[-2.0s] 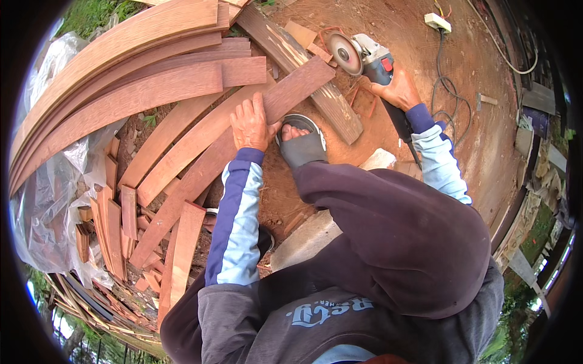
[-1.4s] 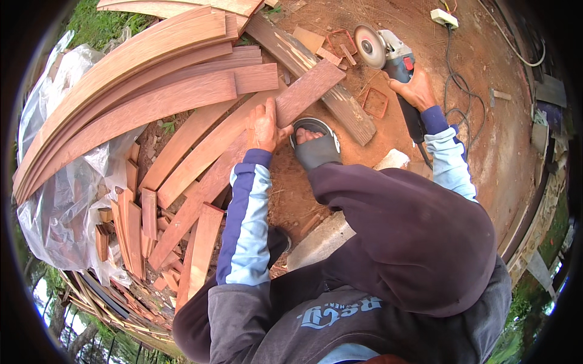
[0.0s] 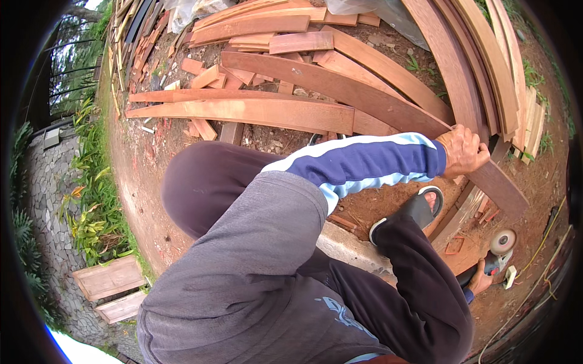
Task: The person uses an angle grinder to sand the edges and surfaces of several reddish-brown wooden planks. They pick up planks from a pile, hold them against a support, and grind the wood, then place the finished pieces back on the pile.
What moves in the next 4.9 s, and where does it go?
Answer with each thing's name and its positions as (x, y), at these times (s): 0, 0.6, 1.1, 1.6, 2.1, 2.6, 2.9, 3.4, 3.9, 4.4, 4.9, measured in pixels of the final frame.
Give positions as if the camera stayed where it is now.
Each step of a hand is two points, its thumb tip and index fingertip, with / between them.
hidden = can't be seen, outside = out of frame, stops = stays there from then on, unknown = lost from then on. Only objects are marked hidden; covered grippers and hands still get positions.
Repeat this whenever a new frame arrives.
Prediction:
angle grinder: (495, 259) (492, 270) (494, 267) (499, 263) (503, 274) (494, 287) (488, 300) (492, 294) (494, 289) (491, 292) (489, 295)
dark reddish-brown plank: (387, 106) (353, 42) (269, 54) stops
long light reddish plank: (241, 111) (241, 111) (241, 111) (248, 109) (301, 111) (338, 135) (344, 136) (352, 132) (343, 133) (359, 128) (393, 124)
left hand: (465, 159)/(477, 145) (392, 65)/(411, 48) (271, 86)/(279, 55) (293, 133)/(297, 102) (344, 135)/(348, 99) (346, 154)/(354, 119) (340, 150)/(350, 117) (366, 152)/(377, 114) (269, 130)/(275, 102) (308, 129)/(320, 105) (360, 127)/(382, 105)
right hand: (483, 259)/(492, 265) (483, 265)/(488, 274) (484, 262)/(490, 269) (489, 259)/(498, 267) (492, 267)/(493, 277) (490, 280)/(494, 286) (487, 292)/(489, 298) (489, 287)/(482, 296) (491, 282)/(484, 292) (486, 284)/(478, 294) (488, 288)/(483, 294)

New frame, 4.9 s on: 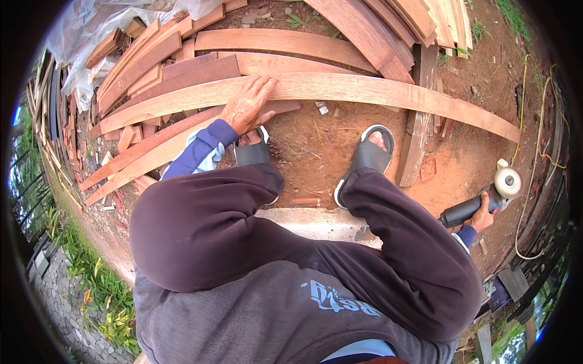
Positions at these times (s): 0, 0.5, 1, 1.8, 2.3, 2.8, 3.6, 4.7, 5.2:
angle grinder: (490, 197) (481, 183) (478, 194) (464, 179) (465, 169) (463, 169) (450, 156) (449, 153) (450, 151)
long light reddish plank: (305, 86) (332, 83) (353, 87) (352, 86) (320, 87) (326, 87) (378, 92) (362, 89) (361, 88)
left hand: (269, 110)/(277, 79) (267, 100)/(275, 64) (323, 100)/(327, 73) (358, 105)/(359, 79) (363, 105)/(362, 83) (366, 105)/(365, 81) (350, 103)/(350, 79) stops
right hand: (486, 192)/(483, 198) (475, 178)/(481, 180) (470, 190)/(478, 192) (456, 177)/(464, 177) (454, 168)/(466, 169) (453, 169)/(463, 167) (440, 165)/(455, 166) (439, 164)/(452, 161) (438, 163)/(450, 160)

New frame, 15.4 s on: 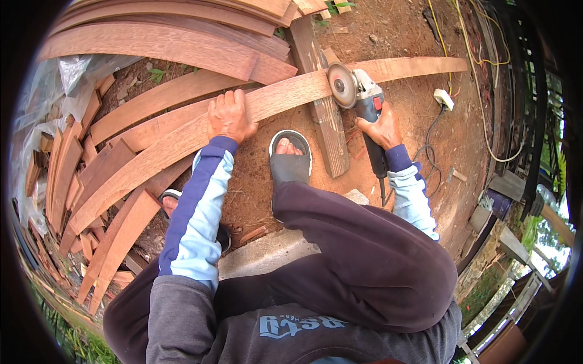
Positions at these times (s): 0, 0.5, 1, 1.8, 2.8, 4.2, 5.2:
angle grinder: (368, 103) (367, 103) (368, 103) (367, 102) (366, 97) (389, 94) (421, 118)
long light reddish plank: (249, 105) (248, 105) (249, 105) (249, 105) (250, 105) (183, 137) (191, 130)
left hand: (251, 121)/(240, 99) (251, 121)/(240, 99) (250, 120)/(240, 99) (250, 120)/(240, 100) (250, 120)/(240, 99) (248, 121)/(239, 100) (328, 104)/(319, 69)
right hand: (360, 119)/(375, 109) (359, 119)/(375, 111) (359, 119)/(375, 111) (359, 118)/(375, 110) (359, 114)/(375, 106) (377, 96)/(388, 92) (413, 116)/(417, 118)

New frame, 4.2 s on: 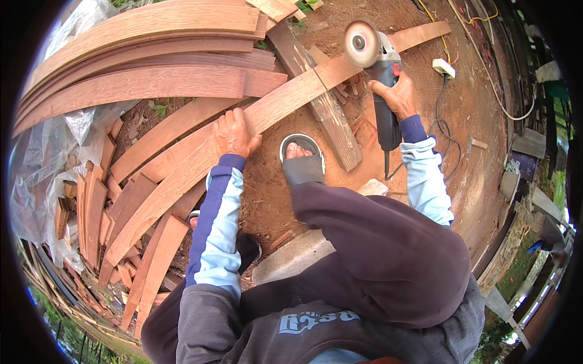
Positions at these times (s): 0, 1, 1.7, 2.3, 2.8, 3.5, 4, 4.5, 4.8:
angle grinder: (383, 77) (421, 93) (431, 108) (427, 113) (442, 114) (437, 103) (433, 99) stops
light wooden plank offcut: (392, 44) (386, 48) (354, 50) (328, 70) (247, 6) (80, 247) (104, 254) (92, 236) (89, 223)
left hand: (255, 134)/(241, 116) (325, 101)/(308, 70) (254, 119)/(242, 89) (268, 121)/(253, 101) (232, 117)/(201, 100) (121, 206)/(124, 208) (114, 206)/(126, 202) (97, 186)/(101, 181) (102, 187)/(104, 183)
right hand: (371, 82)/(382, 76) (412, 93)/(418, 94) (424, 106)/(424, 106) (425, 101)/(422, 107) (440, 106)/(438, 110) (433, 95)/(429, 102) (426, 92)/(427, 99) stops

